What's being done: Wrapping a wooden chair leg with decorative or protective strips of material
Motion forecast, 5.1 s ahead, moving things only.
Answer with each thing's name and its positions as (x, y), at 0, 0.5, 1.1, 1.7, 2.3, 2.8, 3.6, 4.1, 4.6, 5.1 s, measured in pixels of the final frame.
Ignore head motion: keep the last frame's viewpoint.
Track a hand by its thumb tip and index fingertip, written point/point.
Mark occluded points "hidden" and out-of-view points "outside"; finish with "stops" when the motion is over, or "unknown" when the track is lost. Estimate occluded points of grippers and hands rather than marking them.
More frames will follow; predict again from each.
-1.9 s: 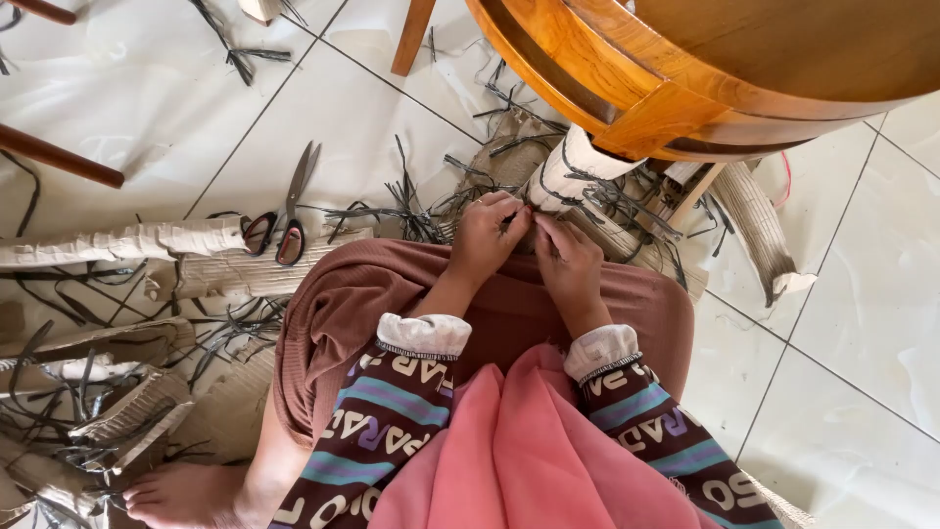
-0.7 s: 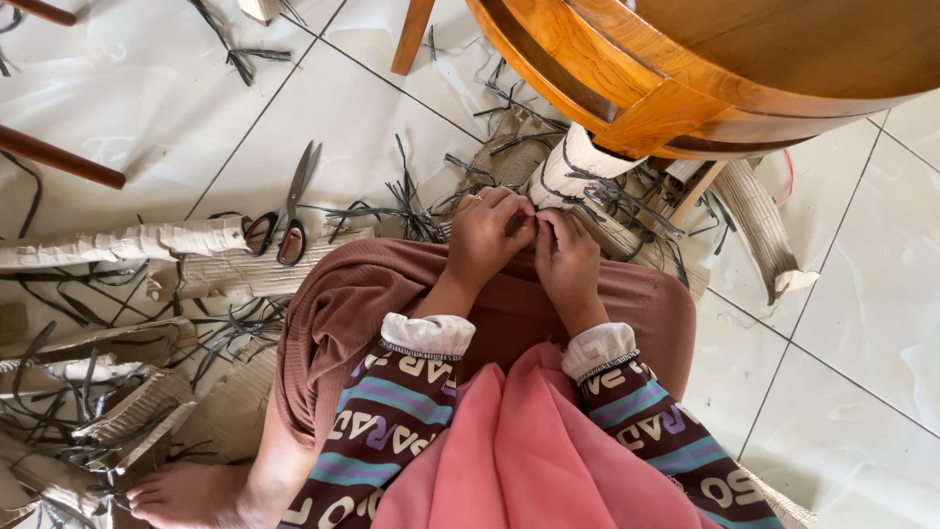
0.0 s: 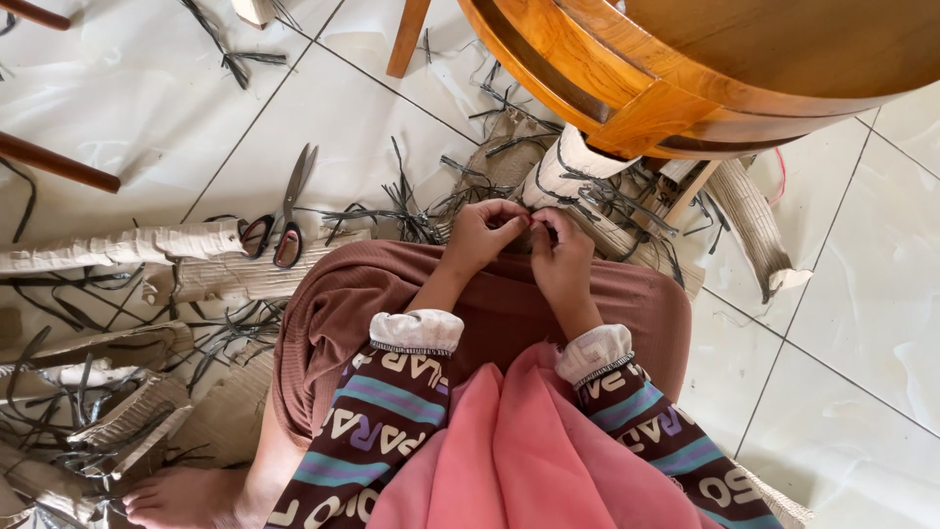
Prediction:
black tying string: (530, 219) (531, 219) (527, 220) (532, 216) (528, 227) (497, 216) (537, 230) (543, 260) (538, 264) (536, 241)
left hand: (523, 225)/(525, 218) (527, 221)/(529, 217) (525, 224)/(529, 220) (524, 226)/(523, 226) (519, 217)/(537, 218) (488, 208)/(484, 187) (489, 222)/(508, 200) (486, 217)/(504, 197) (535, 258)/(538, 266) (488, 191)/(500, 202)
right hand: (536, 225)/(534, 216) (536, 224)/(534, 218) (535, 227)/(531, 218) (546, 225)/(538, 216) (511, 235)/(528, 218) (503, 243)/(499, 243) (647, 218)/(630, 229) (622, 220)/(607, 243) (547, 277)/(540, 263) (585, 271)/(577, 266)

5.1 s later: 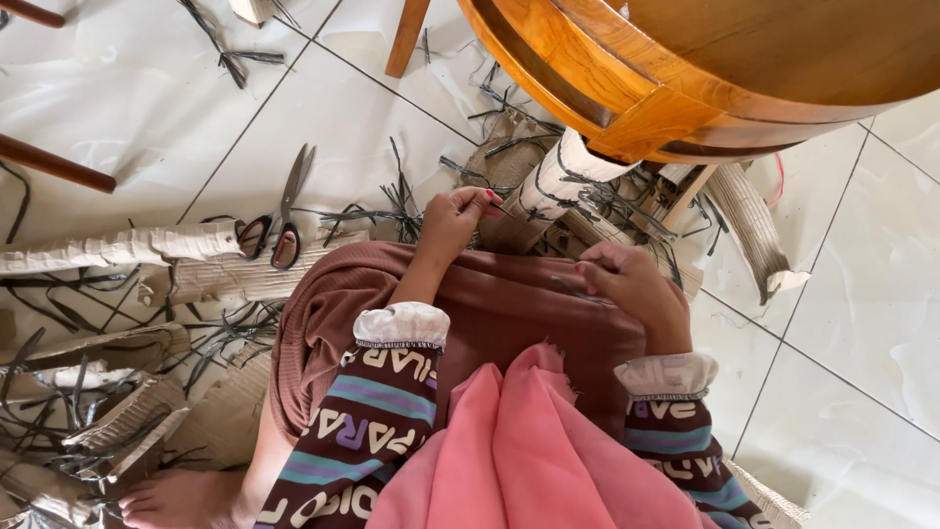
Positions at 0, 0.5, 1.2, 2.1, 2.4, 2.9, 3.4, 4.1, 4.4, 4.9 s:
black tying string: (536, 242) (568, 236) (557, 220) (511, 202) (527, 216) (520, 220) (525, 245) (526, 246) (530, 238) (527, 235)
left hand: (488, 192)/(500, 203) (489, 194)/(497, 200) (500, 200)/(507, 206) (480, 199)/(473, 180) (483, 221)/(500, 172) (487, 220)/(497, 208) (510, 248)/(505, 250) (516, 249)/(539, 250) (523, 248)/(528, 238) (525, 238)/(525, 228)
right hand: (585, 272)/(577, 267) (655, 253)/(661, 245) (615, 216)/(618, 211) (562, 219)/(558, 222) (566, 218)/(561, 220) (551, 228)/(545, 224) (537, 254)/(543, 256) (523, 261)/(521, 261) (536, 251)/(533, 245) (535, 253)/(522, 252)

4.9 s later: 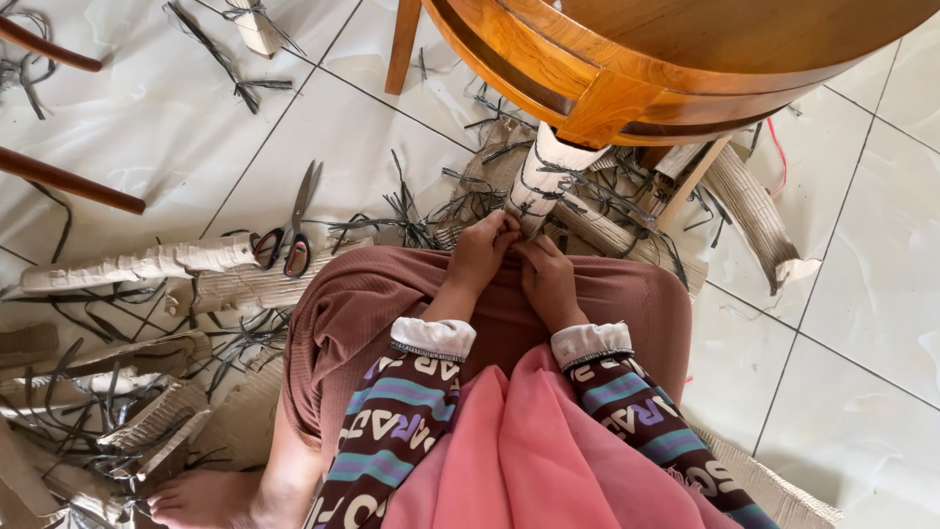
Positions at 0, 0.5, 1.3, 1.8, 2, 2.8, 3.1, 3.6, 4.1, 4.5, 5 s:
black tying string: (519, 232) (511, 241) (516, 245) (525, 244) (528, 241) (529, 252) (528, 256) (529, 259) (513, 238) stops
left hand: (518, 236)/(517, 226) (497, 226)/(488, 228) (515, 247)/(501, 233) (524, 241)/(508, 243) (530, 237)/(514, 241) (528, 259)/(523, 249) (518, 255)/(524, 256) (498, 221)/(512, 233) (500, 221)/(513, 234) (498, 221)/(509, 234) (482, 215)/(494, 226)
right hand: (526, 249)/(513, 249) (526, 261)/(515, 254) (522, 257)/(518, 251) (525, 255)/(526, 253) (531, 249)/(528, 248) (537, 256)/(531, 249) (536, 255)/(533, 247) (560, 241)/(560, 238) (515, 255)/(518, 259) (515, 255)/(516, 258) (535, 241)/(542, 248)

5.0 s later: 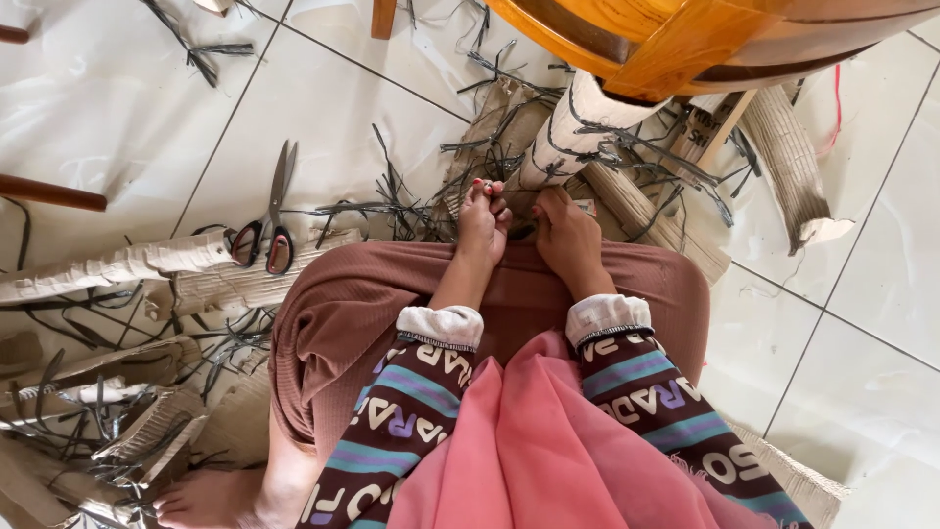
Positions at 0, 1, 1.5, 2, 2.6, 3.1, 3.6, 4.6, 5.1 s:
black tying string: (514, 198) (527, 195) (535, 202) (533, 202) (536, 210) (526, 212) (532, 207) (528, 197) (533, 196)
left hand: (472, 176)/(486, 189) (520, 191)/(521, 186) (534, 201)/(538, 200) (533, 200)/(535, 202) (534, 206)/(537, 200) (531, 213)/(536, 215) (527, 211)/(529, 213) (522, 200)/(524, 184) (527, 199)/(532, 191)
right hand: (532, 207)/(539, 213) (536, 209)/(547, 214) (537, 213)/(546, 216) (539, 213)/(548, 216) (536, 219)/(544, 224) (528, 220)/(532, 228) (545, 207)/(543, 206) (540, 200)/(526, 191) (539, 198)/(535, 190)

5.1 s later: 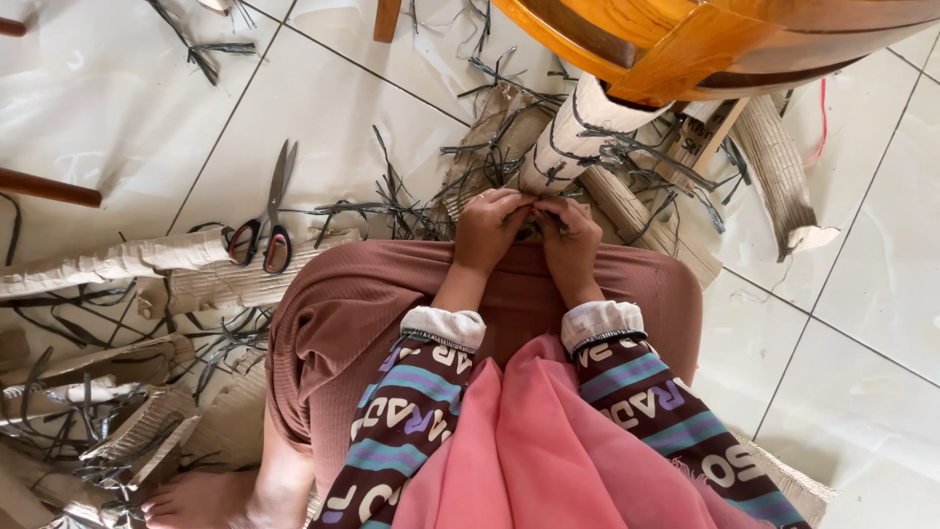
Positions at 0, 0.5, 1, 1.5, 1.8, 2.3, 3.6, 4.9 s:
black tying string: (533, 206) (532, 205) (539, 208) (528, 208) (526, 210) (525, 206) (516, 214) (508, 225)
left hand: (527, 209)/(532, 201) (528, 209)/(522, 202) (532, 211)/(535, 212) (526, 206)/(528, 206) (520, 210)/(527, 210) (522, 207)/(519, 207) (513, 218)/(489, 186) unknown
right hand: (539, 208)/(536, 200) (534, 209)/(544, 200) (540, 210)/(542, 210) (527, 215)/(532, 214) (529, 210)/(527, 213) (531, 208)/(529, 209) (525, 213)/(520, 213) (543, 232)/(552, 220)

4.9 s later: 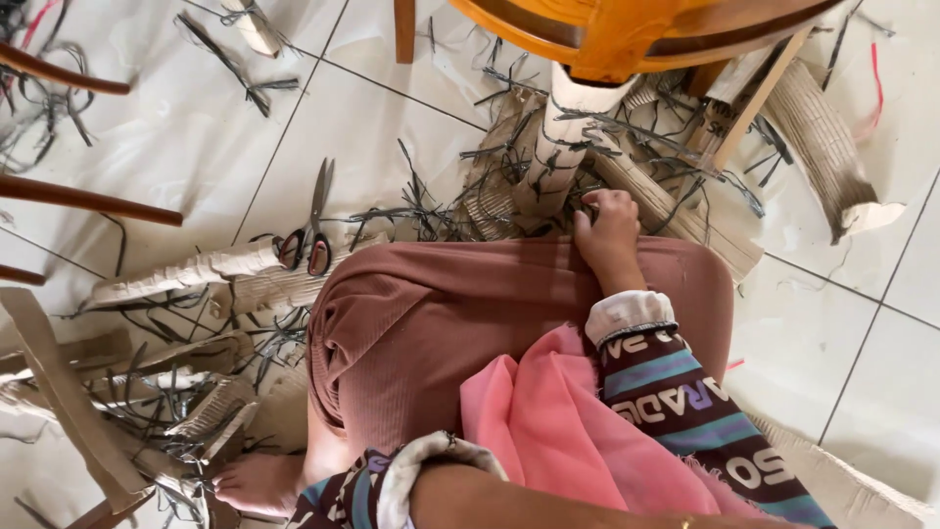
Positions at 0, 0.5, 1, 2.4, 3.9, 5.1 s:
rolled corrugated cardboard sleeve: (721, 103) (721, 103) (721, 103) (736, 50) (557, 124) (583, 119)
right hand: (577, 215)/(585, 202) (595, 215)/(595, 205) (586, 211)/(589, 200) (636, 160)/(643, 157) (562, 192)/(603, 184) (841, 53)/(791, 100)

